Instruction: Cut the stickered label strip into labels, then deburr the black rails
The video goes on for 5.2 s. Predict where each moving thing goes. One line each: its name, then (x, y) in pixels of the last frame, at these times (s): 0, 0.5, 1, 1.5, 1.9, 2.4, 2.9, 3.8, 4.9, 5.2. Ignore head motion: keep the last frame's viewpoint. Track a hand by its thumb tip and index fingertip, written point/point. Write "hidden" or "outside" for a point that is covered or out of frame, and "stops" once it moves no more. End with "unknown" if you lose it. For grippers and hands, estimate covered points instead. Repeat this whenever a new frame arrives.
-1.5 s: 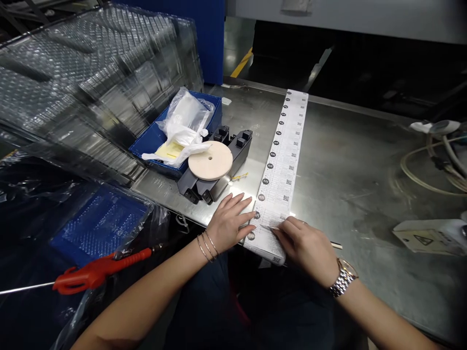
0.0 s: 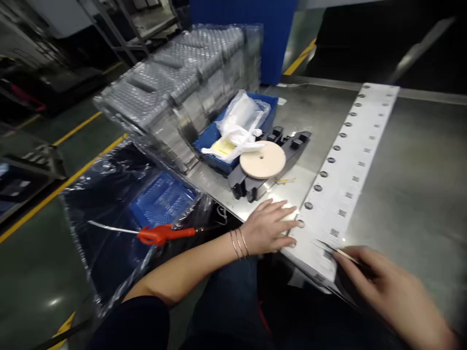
thin metal craft knife: (373, 269) (347, 253) (356, 259) (401, 287) (400, 289) (357, 261) (347, 252) (406, 288) (341, 244) (340, 244)
long white printed label strip: (346, 172) (340, 181) (341, 183) (344, 184) (342, 185) (342, 186) (341, 183) (346, 184) (338, 181) (338, 179)
left hand: (297, 247)/(296, 228) (298, 239)/(301, 221) (297, 238)/(301, 221) (296, 236)/(301, 221) (295, 240)/(300, 224) (299, 233)/(303, 220) (299, 233)/(304, 220) (299, 232)/(304, 220) (295, 229)/(301, 216) (296, 227)/(301, 215)

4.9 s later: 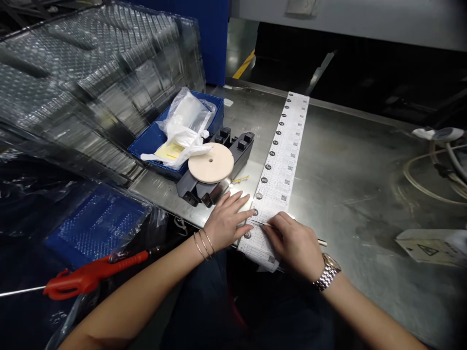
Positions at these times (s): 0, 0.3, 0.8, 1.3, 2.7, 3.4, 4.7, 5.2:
thin metal craft knife: (286, 231) (286, 231) (314, 243) (326, 249) (298, 235) (329, 250) (289, 232) (308, 240)
right hand: (266, 225)/(270, 229) (265, 223)/(270, 230) (291, 235)/(297, 243) (303, 241)/(307, 249) (275, 227)/(280, 234) (305, 241)/(311, 250) (267, 225)/(273, 232) (285, 233)/(291, 241)

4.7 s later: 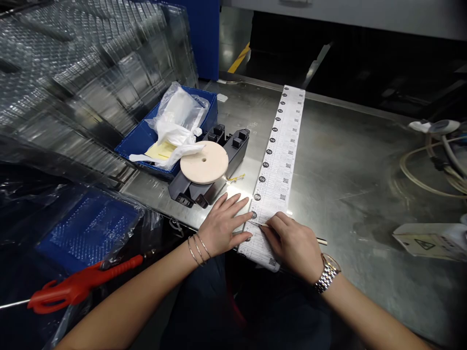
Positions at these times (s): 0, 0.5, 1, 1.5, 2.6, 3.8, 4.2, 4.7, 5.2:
thin metal craft knife: (286, 231) (305, 239) (323, 248) (326, 250) (288, 228) (325, 245) (319, 240) (293, 231) (292, 230)
right hand: (264, 225)/(270, 232) (282, 233)/(288, 240) (299, 241)/(305, 248) (302, 243)/(307, 249) (266, 221)/(272, 228) (303, 237)/(308, 244) (299, 234)/(299, 239) (272, 224)/(275, 230) (269, 224)/(275, 231)

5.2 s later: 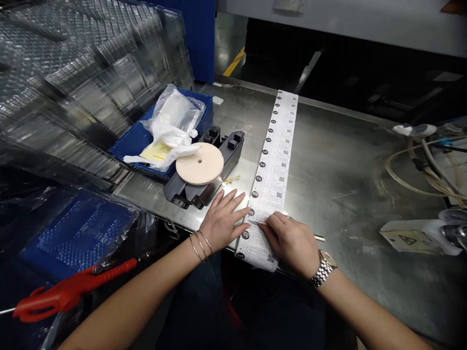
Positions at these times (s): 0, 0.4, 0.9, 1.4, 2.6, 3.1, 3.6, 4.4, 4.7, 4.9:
thin metal craft knife: (286, 229) (311, 239) (319, 243) (319, 247) (294, 239) (319, 247) (321, 249) (284, 236) (285, 236) (297, 242)
right hand: (264, 224)/(270, 231) (288, 233)/(294, 240) (297, 237)/(303, 244) (298, 240)/(301, 246) (272, 233)/(278, 240) (295, 241)/(301, 248) (299, 243)/(306, 251) (262, 230)/(267, 236) (263, 230)/(269, 238) (274, 235)/(280, 242)

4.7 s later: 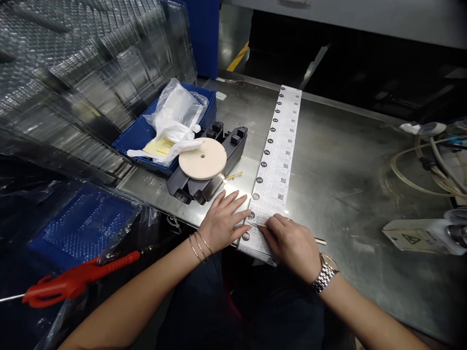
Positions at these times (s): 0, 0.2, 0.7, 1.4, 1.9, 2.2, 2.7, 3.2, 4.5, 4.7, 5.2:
thin metal craft knife: (287, 232) (299, 238) (323, 248) (295, 237) (285, 228) (285, 228) (317, 242) (320, 244) (293, 230) (309, 237) (320, 243)
left hand: (250, 226)/(252, 213) (249, 226)/(251, 212) (249, 225)/(252, 213) (249, 236)/(249, 221) (251, 225)/(252, 211) stops
right hand: (265, 226)/(270, 234) (276, 231)/(281, 238) (299, 241)/(305, 249) (279, 233)/(280, 237) (263, 223)/(268, 229) (263, 222)/(268, 229) (293, 235)/(300, 243) (298, 237)/(303, 244) (271, 225)/(277, 232) (285, 230)/(292, 238) (296, 235)/(302, 244)

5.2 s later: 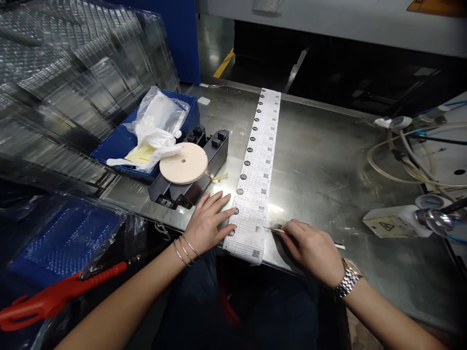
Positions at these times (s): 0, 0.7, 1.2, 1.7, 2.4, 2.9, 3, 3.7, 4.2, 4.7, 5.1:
thin metal craft knife: (303, 237) (275, 232) (265, 221) (274, 224) (299, 232) (302, 234) (301, 233) (269, 221) (270, 219) (295, 226) (302, 228)
left hand: (234, 225)/(236, 212) (230, 240)/(231, 227) (233, 221)/(234, 207) (232, 221)/(234, 208) unknown
right hand: (280, 232)/(287, 240) (258, 229)/(261, 233) (246, 218)/(251, 224) (253, 219)/(259, 226) (278, 228)/(286, 236) (279, 229)/(287, 236) (279, 229)/(286, 235) (250, 218)/(255, 223) (250, 215)/(256, 222) (274, 221)/(282, 230) (281, 224)/(289, 231)

